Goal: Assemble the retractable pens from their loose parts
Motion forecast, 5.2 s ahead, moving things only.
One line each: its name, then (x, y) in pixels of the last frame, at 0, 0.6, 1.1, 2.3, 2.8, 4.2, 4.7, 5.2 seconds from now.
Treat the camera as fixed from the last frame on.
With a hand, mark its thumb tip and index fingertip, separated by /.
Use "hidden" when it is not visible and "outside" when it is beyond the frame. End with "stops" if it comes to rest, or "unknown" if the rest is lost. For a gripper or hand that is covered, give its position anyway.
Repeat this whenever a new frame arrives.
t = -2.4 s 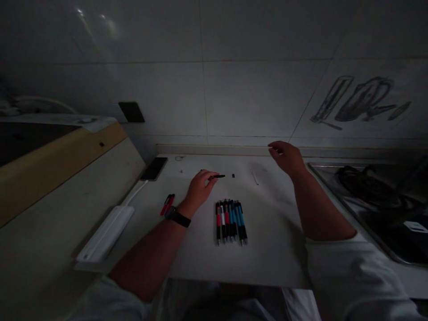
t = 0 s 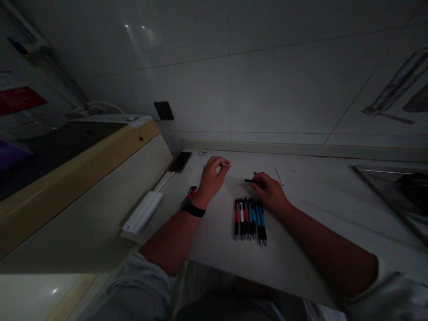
black pen grip section: (251, 181) (248, 184) (246, 185) (249, 185) (243, 178) (222, 168) stops
silver pen tip: (226, 164) hidden hidden hidden (205, 168) stops
left hand: (228, 165)/(229, 165) (206, 163)/(208, 163) (205, 166)/(207, 167) (236, 184)/(244, 173) (237, 185)/(244, 175) (217, 174)/(224, 167) stops
right hand: (251, 185)/(253, 183) (249, 187)/(248, 184) (247, 188)/(247, 185) (249, 185)/(247, 177) (250, 182)/(249, 173) (249, 186)/(245, 183) (248, 187)/(245, 185) (253, 182)/(250, 180)

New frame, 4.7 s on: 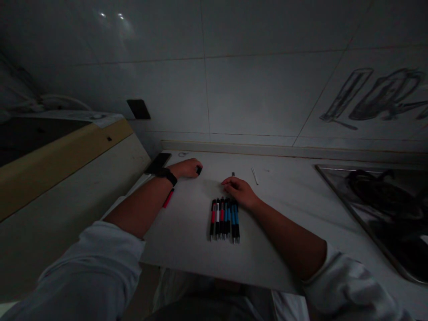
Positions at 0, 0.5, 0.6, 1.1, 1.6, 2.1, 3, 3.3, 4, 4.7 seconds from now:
blue retractable pen barrel: (237, 218) (237, 218) (237, 218) (240, 215) (249, 217) (238, 178) (235, 183) (235, 185) stops
black pen grip with silver tip: (237, 233) (237, 233) (237, 233) (240, 231) (251, 232) (222, 182) (222, 180) (223, 182) (225, 184) (226, 185)
left hand: (196, 175)/(203, 170) (197, 175)/(203, 166) (199, 173)/(205, 164) (219, 179)/(224, 174) (220, 183)/(226, 180) (225, 185)/(224, 181) (222, 182)/(222, 180) (223, 183)/(223, 182) stops
right hand: (225, 187)/(222, 185) (230, 182)/(227, 180) (232, 184)/(229, 182) (239, 207)/(235, 198) (246, 202)/(245, 197) (247, 175)/(249, 174) (238, 184)/(236, 184) (237, 187)/(235, 186) (237, 189)/(236, 185) (235, 189)/(233, 186)

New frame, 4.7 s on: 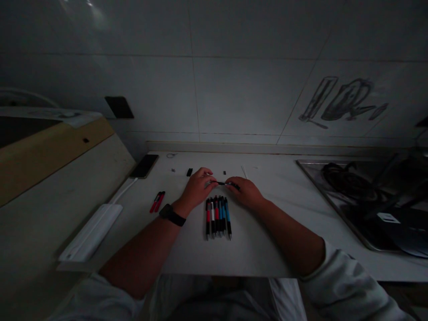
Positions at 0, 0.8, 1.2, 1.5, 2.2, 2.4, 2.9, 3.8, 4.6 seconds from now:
blue retractable pen barrel: (231, 184) (240, 181) (239, 182) (239, 181) (237, 182) (238, 184) (238, 186) (248, 188) (247, 178)
black pen grip with silver tip: (219, 183) (209, 179) (208, 179) (215, 179) (211, 180) (209, 180) (203, 180) stops
left hand: (217, 183)/(216, 183) (208, 181)/(210, 178) (208, 180)/(210, 177) (215, 181)/(212, 179) (215, 179)/(210, 177) (213, 178)/(208, 177) (209, 183)/(206, 182) stops
right hand: (227, 187)/(225, 184) (238, 183)/(236, 182) (237, 183)/(235, 182) (234, 182)/(232, 181) (231, 184)/(229, 184) (232, 183)/(229, 183) (236, 187)/(234, 187) (248, 190)/(246, 191) (244, 171)/(243, 169)

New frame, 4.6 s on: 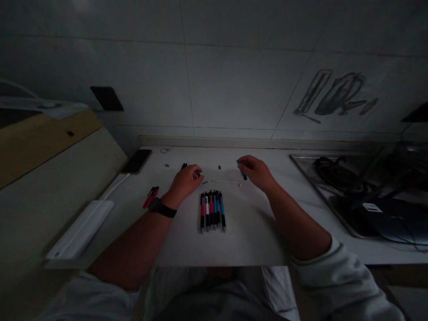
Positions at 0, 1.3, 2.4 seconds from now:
blue retractable pen barrel: (242, 172) (212, 176) (161, 187)
left hand: (202, 177)/(201, 174) (212, 174)/(206, 166) (163, 189)/(164, 187)
right hand: (239, 166)/(238, 163) (212, 188)/(217, 182) (219, 184)/(216, 176)

